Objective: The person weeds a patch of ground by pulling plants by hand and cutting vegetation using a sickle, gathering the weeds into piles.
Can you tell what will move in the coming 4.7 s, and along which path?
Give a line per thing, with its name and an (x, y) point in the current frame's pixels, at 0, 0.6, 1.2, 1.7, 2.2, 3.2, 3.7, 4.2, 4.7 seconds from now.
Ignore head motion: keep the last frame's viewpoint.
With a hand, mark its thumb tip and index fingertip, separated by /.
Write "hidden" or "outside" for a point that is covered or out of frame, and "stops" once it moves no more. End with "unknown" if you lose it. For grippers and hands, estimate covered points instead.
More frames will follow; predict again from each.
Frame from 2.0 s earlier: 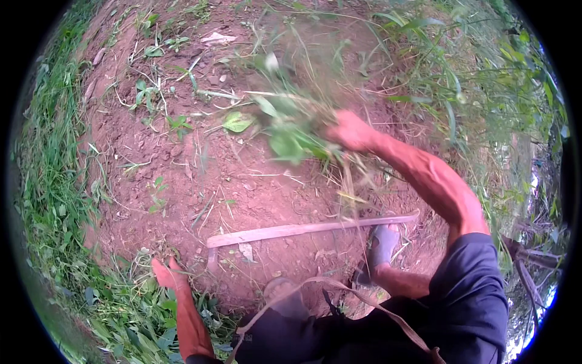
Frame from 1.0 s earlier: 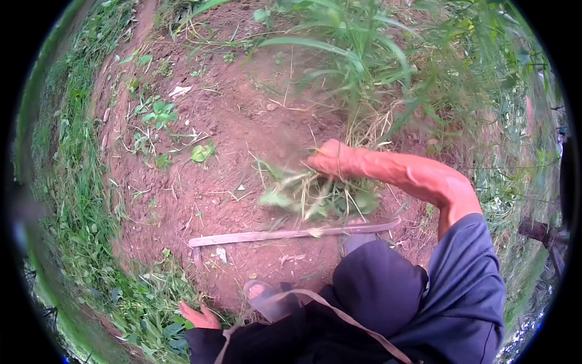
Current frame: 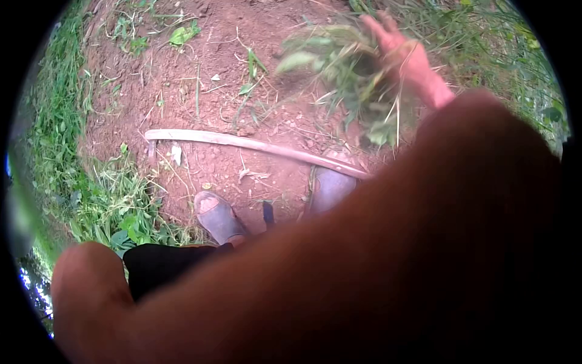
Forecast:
sickle with a long wooden handle: (256, 145) (256, 145) (256, 145) (262, 161) (247, 171) (260, 136) (268, 140) (263, 133) (278, 136)
bunch of leafy weeds and grass: (359, 73) (371, 67) (387, 66) (386, 107) (390, 58) (439, 95) (441, 130) (411, 159) (440, 159)
left hand: (370, 284)/(423, 284) (317, 304)/(354, 293) (243, 169)/(255, 133) (234, 150)/(235, 143) (241, 167)/(242, 161) (281, 108)/(290, 106) (284, 112)/(286, 109) stops
right hand: (383, 59)/(363, 27) (388, 48)/(394, 43) (411, 60)/(418, 46) (394, 106)/(403, 110) (401, 39)/(404, 25) (461, 95)/(459, 91) (463, 126)/(468, 116) (428, 161)/(426, 158) (457, 165)/(458, 165)

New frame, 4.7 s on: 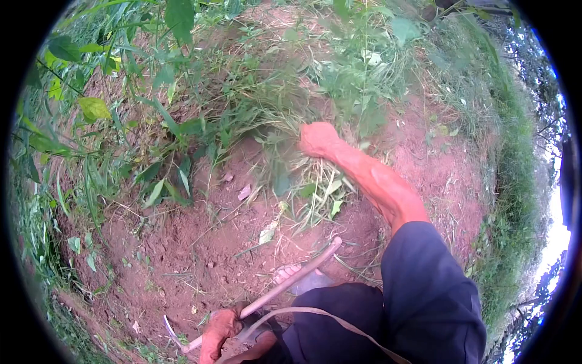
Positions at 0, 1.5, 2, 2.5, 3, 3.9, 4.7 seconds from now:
sickle with a long wooden handle: (267, 298) (270, 292) (267, 293) (267, 301) (265, 304) (260, 300) (256, 271)
bunch of leafy weeds and grass: (298, 164) (331, 162) (330, 153) (344, 188) (319, 202) (297, 162) (414, 214)
left hand: (240, 320)/(241, 315) (237, 319)/(245, 307) (236, 318)/(239, 308) (233, 330)/(236, 315) (237, 334)/(240, 320) (234, 331)/(238, 321) (225, 300)/(227, 280)
right hand: (306, 140)/(308, 133) (333, 140)/(340, 139) (325, 148)/(327, 150) (358, 173)/(356, 167) (324, 204)/(323, 200) (311, 153)/(311, 147) (287, 260)/(276, 236)

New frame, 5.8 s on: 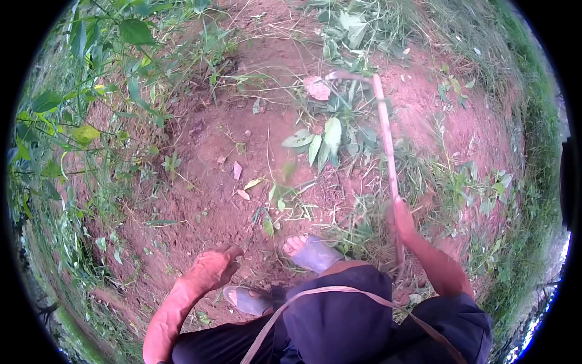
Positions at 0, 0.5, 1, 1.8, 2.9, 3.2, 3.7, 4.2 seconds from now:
sickle with a long wooden handle: (391, 170) (393, 220) (384, 222) (433, 238) (304, 135) (315, 158) (285, 148) (288, 118)
left hand: (235, 267)/(239, 254) (233, 265)/(236, 253) (229, 264)/(230, 252) (233, 265)/(235, 254) (228, 267)/(227, 253) (234, 272)/(233, 258) (230, 272)/(230, 257) (233, 269)/(232, 252)
right hand: (397, 200)/(388, 213) (398, 250)/(396, 260) (393, 253)/(392, 265) (434, 269)/(439, 271) (320, 168)/(329, 170) (347, 205)/(355, 201) (307, 192)/(320, 192) (289, 147)/(296, 154)

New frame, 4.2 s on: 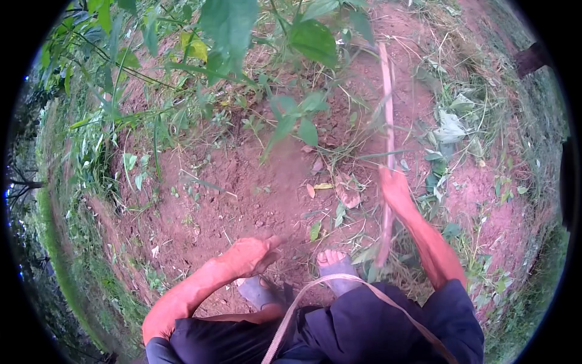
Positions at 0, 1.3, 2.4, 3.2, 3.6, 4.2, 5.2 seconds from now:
sickle with a long wooden handle: (391, 148) (317, 166) (298, 139) (271, 182) (254, 118) (239, 157) (265, 99)
loose bunch of grass and weed stems: (246, 100) (238, 142) (221, 173) (200, 210) (200, 206) (199, 207) (183, 168)
left hand: (276, 258)/(282, 240) (241, 195)/(241, 176) (211, 186)/(203, 189) (187, 227)/(185, 234) (189, 220)/(185, 222) (189, 220)/(186, 223) (150, 156)/(141, 155)
right hand: (381, 174)/(381, 182) (330, 195)/(335, 202) (310, 182)/(319, 183) (297, 218)/(310, 212) (259, 142)/(272, 142) (258, 187)/(271, 181) (262, 117)/(279, 118)

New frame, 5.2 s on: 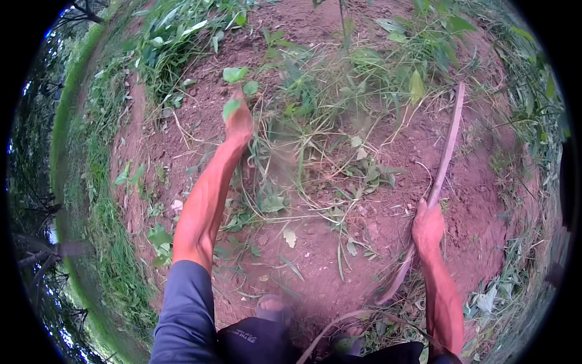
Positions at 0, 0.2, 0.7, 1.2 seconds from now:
loose bunch of grass and weed stems: (286, 150) (299, 137) (341, 121) (369, 107)
left hand: (259, 105)/(247, 93) (273, 99)/(266, 94) (335, 104)/(320, 92) (351, 65)/(351, 57)

